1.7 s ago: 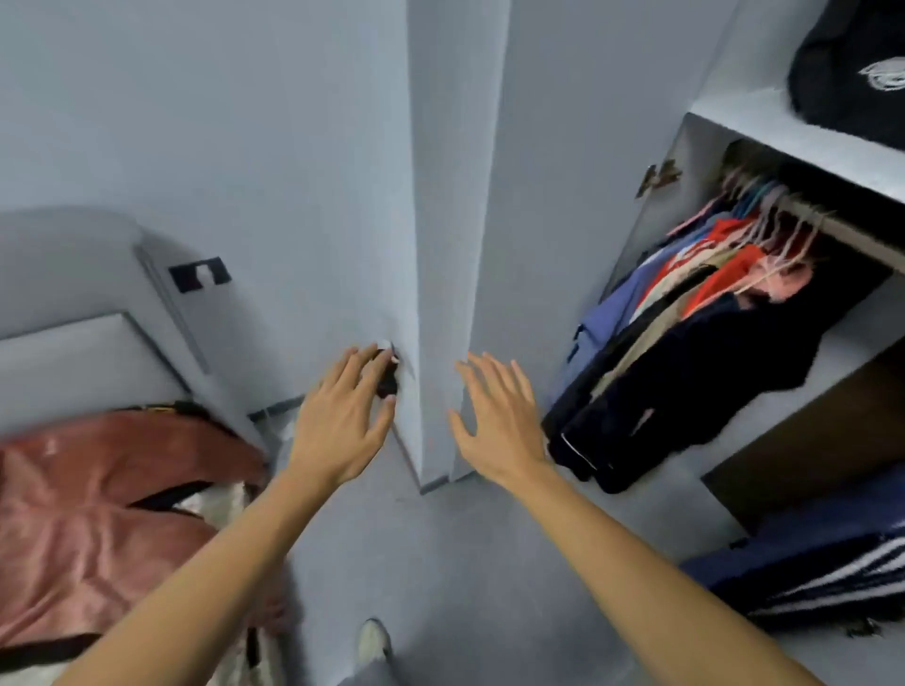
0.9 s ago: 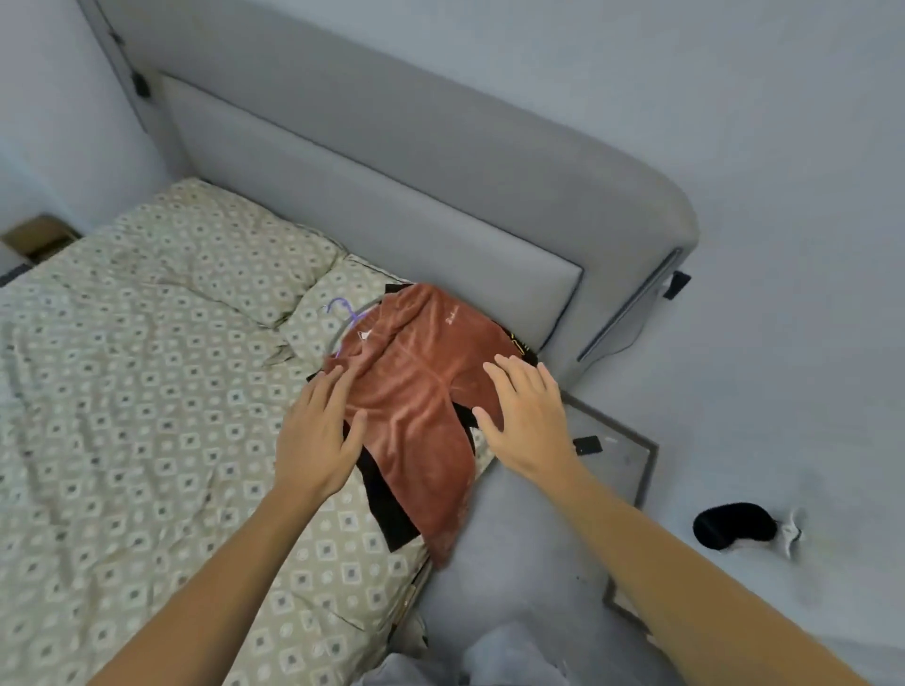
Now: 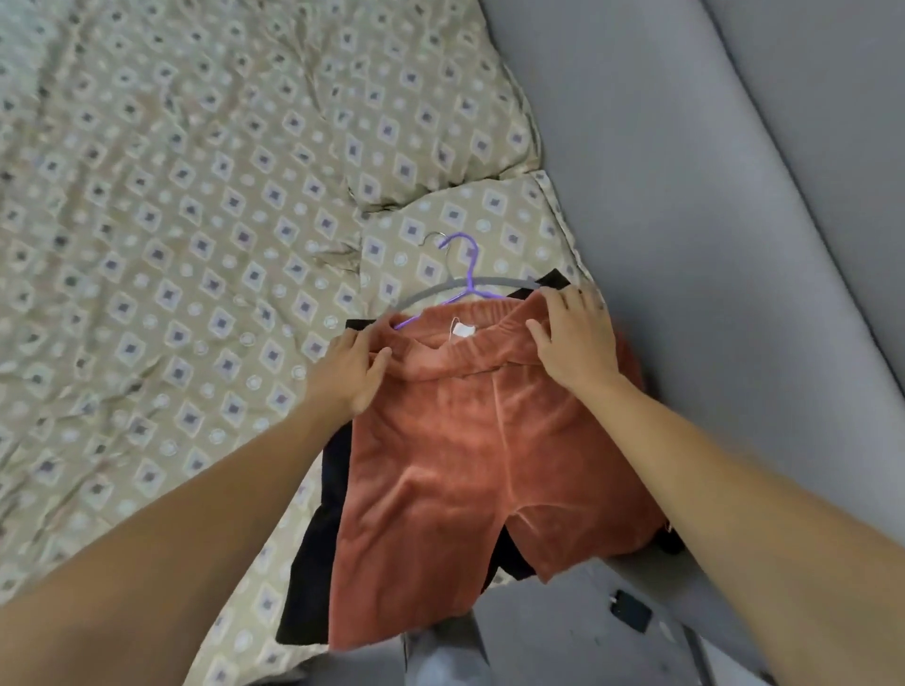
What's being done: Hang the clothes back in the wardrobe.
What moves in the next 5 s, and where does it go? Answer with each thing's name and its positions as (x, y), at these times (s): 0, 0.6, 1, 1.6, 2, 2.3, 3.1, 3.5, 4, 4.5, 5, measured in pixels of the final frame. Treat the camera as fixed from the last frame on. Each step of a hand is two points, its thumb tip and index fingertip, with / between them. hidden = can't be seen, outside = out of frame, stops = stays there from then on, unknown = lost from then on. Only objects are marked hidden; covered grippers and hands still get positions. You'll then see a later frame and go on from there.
rust-pink velvet shorts on purple hanger: (474, 446) (477, 447) (460, 508) hidden hidden hidden hidden hidden hidden hidden hidden
left hand: (385, 348)/(375, 326) (407, 347)/(394, 349) (366, 391)/(333, 404) unknown
right hand: (533, 323)/(547, 297) (534, 331)/(565, 315) (628, 448)/(709, 452) unknown

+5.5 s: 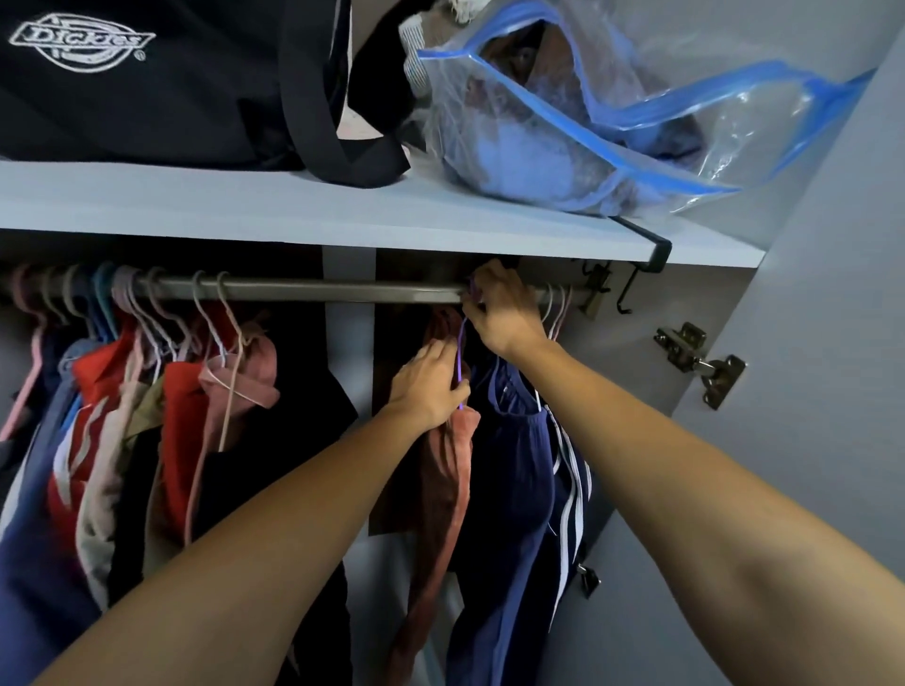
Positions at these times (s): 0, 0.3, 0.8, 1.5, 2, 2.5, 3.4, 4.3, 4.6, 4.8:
rust-pink velvet shorts on purple hanger: (444, 488) (469, 472) (578, 472) stops
left hand: (465, 379)/(451, 342) (487, 381)/(479, 349) (496, 394)/(472, 354) unknown
right hand: (465, 298)/(478, 304) (490, 307)/(502, 292) (529, 326)/(539, 300) unknown

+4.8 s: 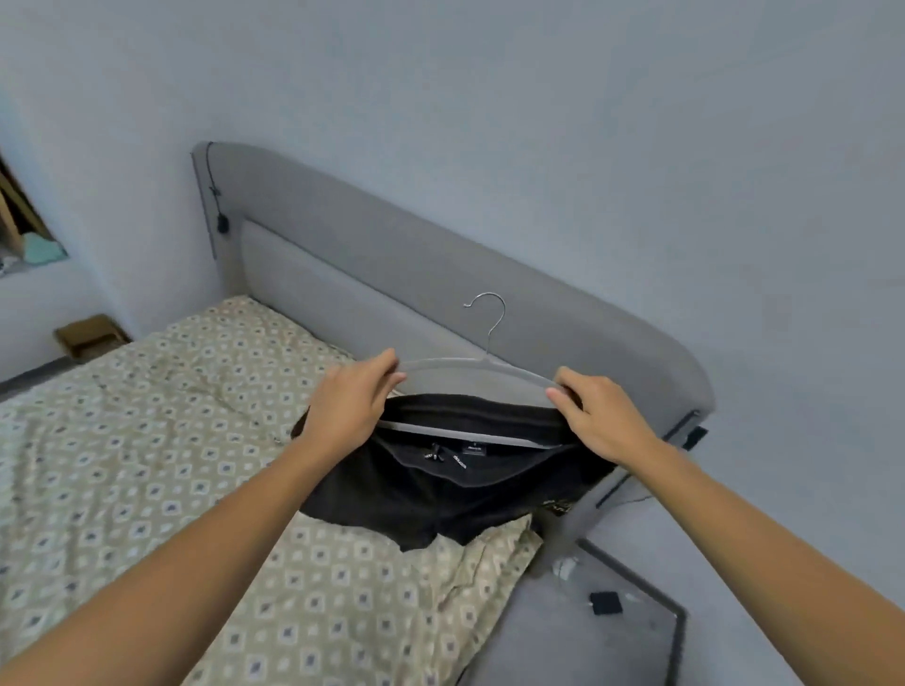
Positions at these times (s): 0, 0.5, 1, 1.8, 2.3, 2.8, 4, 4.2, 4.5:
black shorts with yellow print on gray hanger: (445, 481) (729, 685) outside hidden hidden hidden hidden hidden hidden
left hand: (402, 372)/(383, 381) (742, 478)/(704, 477) outside unknown
right hand: (550, 388)/(569, 404) outside unknown

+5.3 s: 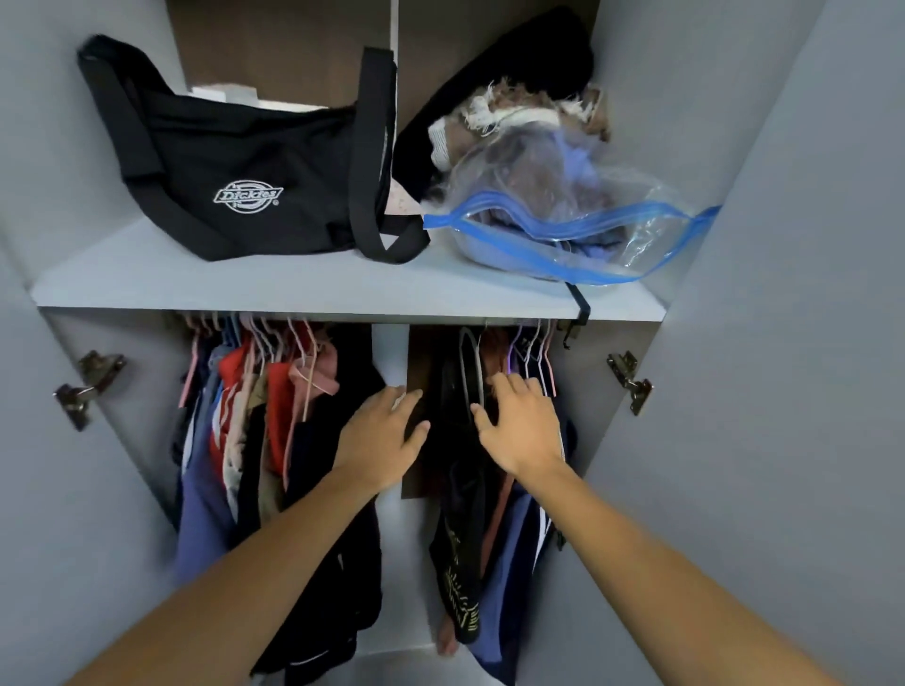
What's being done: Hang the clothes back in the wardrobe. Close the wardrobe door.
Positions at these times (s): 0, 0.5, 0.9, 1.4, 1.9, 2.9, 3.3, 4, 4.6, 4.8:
gray wardrobe door with black handle: (799, 368) (799, 368) (801, 349) (783, 373) (682, 338) (543, 252) (528, 269) stops
plain gray wardrobe door: (57, 523) (57, 523) (57, 523) (57, 523) (57, 523) (57, 523) (57, 523) (57, 523) outside outside
left hand: (424, 421)/(415, 391) (581, 628)/(531, 536) outside outside outside (435, 232)/(430, 117) (441, 260)/(429, 134) unknown
right hand: (477, 404)/(492, 386) (678, 663)/(661, 613) outside outside outside (391, 412)/(412, 367) (445, 477)/(457, 404) outside unknown

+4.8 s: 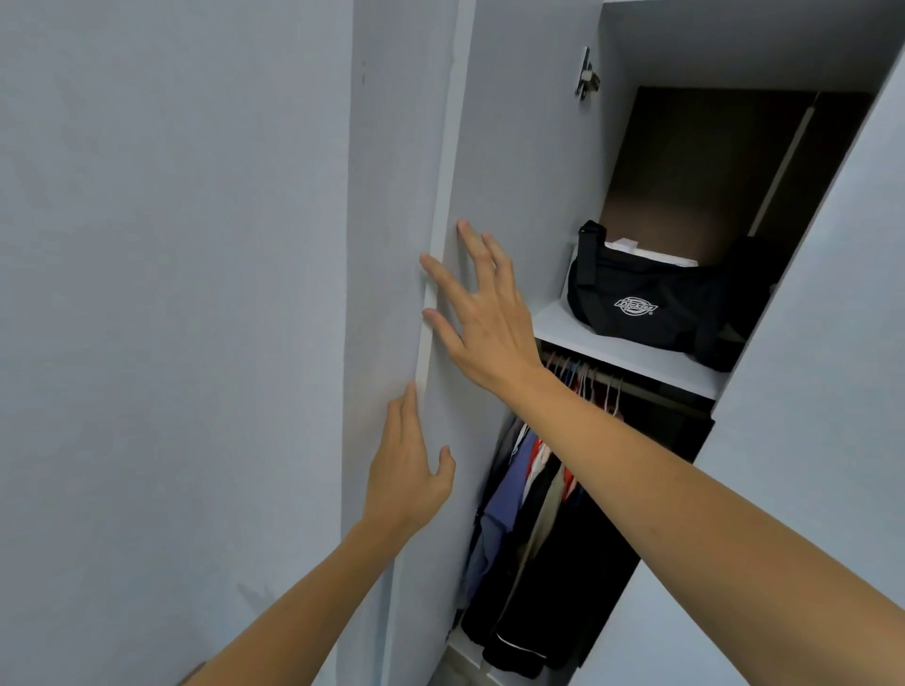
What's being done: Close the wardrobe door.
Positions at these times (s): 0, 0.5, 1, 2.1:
plain gray wardrobe door: (488, 311) (563, 341) (641, 343) (639, 292)
left hand: (446, 444)/(408, 383) (555, 475)/(519, 409) (708, 481)/(693, 407) (705, 456)/(715, 393)
right hand: (431, 305)/(431, 254) (556, 342)/(560, 291) (721, 356)/(752, 295) (746, 353)/(783, 281)

